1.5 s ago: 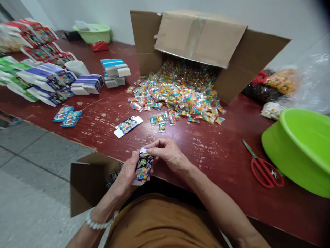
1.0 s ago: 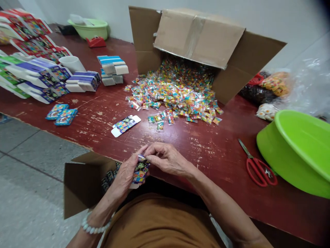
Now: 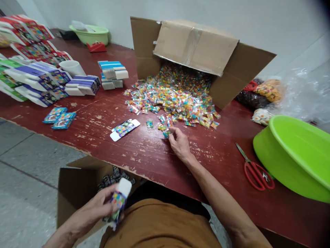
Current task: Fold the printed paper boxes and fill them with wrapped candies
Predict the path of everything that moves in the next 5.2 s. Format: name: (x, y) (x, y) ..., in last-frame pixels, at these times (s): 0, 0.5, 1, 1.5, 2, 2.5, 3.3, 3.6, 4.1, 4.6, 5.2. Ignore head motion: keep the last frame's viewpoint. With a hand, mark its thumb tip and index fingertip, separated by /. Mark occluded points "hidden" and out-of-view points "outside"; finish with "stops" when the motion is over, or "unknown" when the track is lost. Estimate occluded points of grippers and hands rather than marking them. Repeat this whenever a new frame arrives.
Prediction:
purple printed paper box: (117, 204) (143, 176) (137, 178) (139, 181) (140, 183) (140, 183) (106, 186) hidden hidden hidden hidden
purple printed paper box: (125, 129) (125, 129) (125, 129) (125, 129) (125, 129) (125, 129) (125, 129) (125, 129) (128, 129) (143, 162) (142, 166)
green wrapped candy: (166, 134) (149, 160) hidden hidden hidden hidden hidden hidden hidden hidden hidden
left hand: (122, 205)/(127, 199) (147, 181)/(149, 167) (140, 164)/(144, 162) (142, 164)/(145, 165) (137, 155)/(150, 161) (139, 157)/(154, 161) (103, 165)/(96, 159) (127, 135)/(118, 125) (126, 135)/(120, 123) (145, 160)/(151, 159) (141, 150)/(151, 163)
right hand: (170, 134)/(166, 129) (152, 157)/(148, 154) (149, 161)/(146, 162) (148, 165)/(146, 157) (145, 170)/(144, 174) (144, 167)/(144, 172) (125, 183)/(128, 151) (138, 167)/(135, 152) (142, 155)/(143, 142) (151, 148)/(151, 136) (146, 157)/(151, 155)

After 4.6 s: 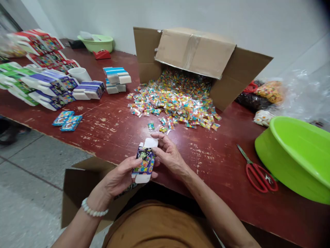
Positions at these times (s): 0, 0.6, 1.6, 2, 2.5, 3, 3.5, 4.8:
purple printed paper box: (144, 161) (143, 165) (142, 170) (133, 162) (138, 168) (139, 177) (143, 168) (144, 159)
purple printed paper box: hidden hidden hidden (165, 166) (166, 168) (166, 171) (167, 174) (167, 174)
left hand: (146, 159)/(152, 159) (142, 150)/(153, 163) (142, 154)/(153, 162) (134, 151)/(144, 155) (142, 155)/(150, 163) (148, 162)/(152, 175) (154, 181)/(158, 166) (150, 161)/(136, 144)
right hand: (152, 149)/(152, 137) (147, 158)/(152, 155) (147, 156)/(154, 155) (156, 152)/(158, 146) (141, 162)/(143, 152) (147, 163)/(149, 164) (147, 170)/(153, 169) (146, 154)/(150, 145)

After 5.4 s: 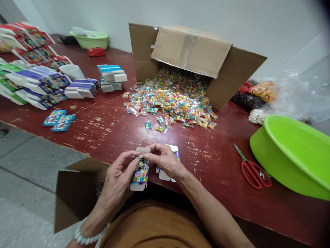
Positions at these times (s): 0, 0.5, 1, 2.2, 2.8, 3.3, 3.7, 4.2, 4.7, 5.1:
purple printed paper box: (140, 171) (137, 171) (135, 172) (123, 182) (122, 185) (123, 186) (120, 190) (120, 189) hidden hidden
purple printed paper box: (164, 173) (164, 173) (164, 173) (164, 173) (164, 173) (164, 173) (164, 173) (164, 173) (162, 161) (152, 169)
green wrapped candy: (148, 126) (148, 126) (148, 126) (132, 160) hidden hidden hidden hidden hidden hidden
left hand: (141, 159)/(136, 154) (136, 151)/(145, 163) (136, 155)/(144, 157) (128, 181)/(130, 171) (125, 165)/(134, 168) (127, 169)/(134, 165) (125, 163)/(132, 163) (121, 162)/(136, 159) unknown
right hand: (142, 155)/(145, 153) (140, 155)/(140, 157) (139, 157)/(142, 160) (135, 153)/(133, 151) (129, 167)/(131, 156) (127, 172)/(129, 167) (126, 176)/(128, 178) (122, 176)/(125, 178) (156, 190)/(156, 165) (153, 182)/(148, 179)

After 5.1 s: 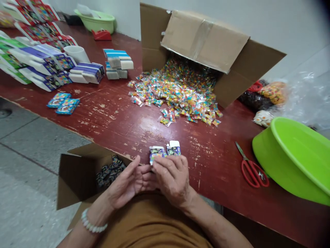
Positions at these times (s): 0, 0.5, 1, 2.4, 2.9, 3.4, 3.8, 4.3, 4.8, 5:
purple printed paper box: (157, 157) (142, 166) (142, 171) (143, 170) (138, 169) (139, 173) (130, 192) (122, 178) (132, 163) (134, 164)
yellow-green wrapped candy: (164, 121) (164, 121) (164, 121) (164, 121) (164, 121) (164, 121) (162, 123) (161, 128) (136, 148) hidden
left hand: (144, 158)/(157, 171) (147, 184)/(151, 169) (155, 182)/(154, 179) (144, 157)/(137, 151) (135, 149)/(148, 162) (138, 152)/(144, 149) (130, 184)/(128, 179) (127, 176)/(129, 170) (142, 164)/(138, 155) (146, 167)/(141, 155)
right hand: (156, 170)/(152, 167) (156, 161)/(146, 157) (154, 175)/(148, 168) (145, 153)/(146, 149) (143, 153)/(142, 156) (144, 156)/(142, 160) (161, 125)/(160, 122) (162, 132)/(159, 126) (138, 143)/(143, 141) (134, 156)/(138, 158)

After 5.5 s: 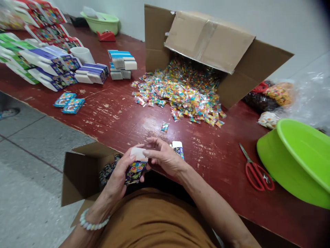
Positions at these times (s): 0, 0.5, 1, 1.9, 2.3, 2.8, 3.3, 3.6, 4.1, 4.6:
purple printed paper box: (178, 152) (178, 152) (178, 152) (170, 162) (144, 164) (148, 177) (149, 170) (149, 166) (151, 162) (149, 172)
left hand: (138, 155)/(144, 147) (137, 153)/(145, 147) (129, 149)/(149, 148) (134, 170)/(140, 182) (145, 165)/(157, 160) (153, 183)/(163, 177) (159, 182)/(159, 174) (160, 176)/(160, 170) (155, 161)/(146, 151) (151, 160)/(150, 156)
right hand: (142, 155)/(147, 144) (138, 158)/(140, 161) (137, 160)/(139, 163) (173, 182)/(164, 177) (143, 205)/(142, 190) (156, 174)/(156, 172) (155, 168)/(153, 168) (155, 168)/(155, 171) (155, 153)/(156, 152) (155, 154)/(156, 156)

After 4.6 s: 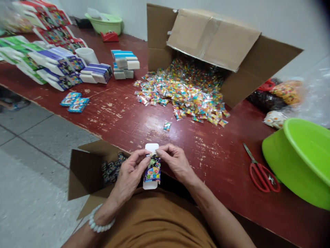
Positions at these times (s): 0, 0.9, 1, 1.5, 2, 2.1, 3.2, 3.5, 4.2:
purple printed paper box: (152, 169) (151, 174) (148, 175) (144, 173) (118, 197) (107, 211) (125, 171) (116, 173) (122, 172)
blue and orange wrapped candy: (167, 125) (167, 125) (167, 125) (167, 125) (167, 130) (162, 135) (124, 160) hidden hidden
left hand: (154, 157)/(153, 154) (148, 154)/(166, 160) (148, 156)/(164, 159) (148, 158)/(152, 153) (117, 199)/(120, 186) (106, 219)/(111, 204) (133, 175)/(135, 158) (118, 153)/(132, 159) (120, 144)/(141, 144)
right hand: (158, 152)/(158, 154) (156, 158)/(156, 160) (154, 159)/(155, 161) (155, 150)/(151, 146) (165, 131)/(164, 125) (159, 136)/(159, 132) (123, 155)/(126, 155) (129, 154)/(130, 148) (123, 157)/(130, 161)

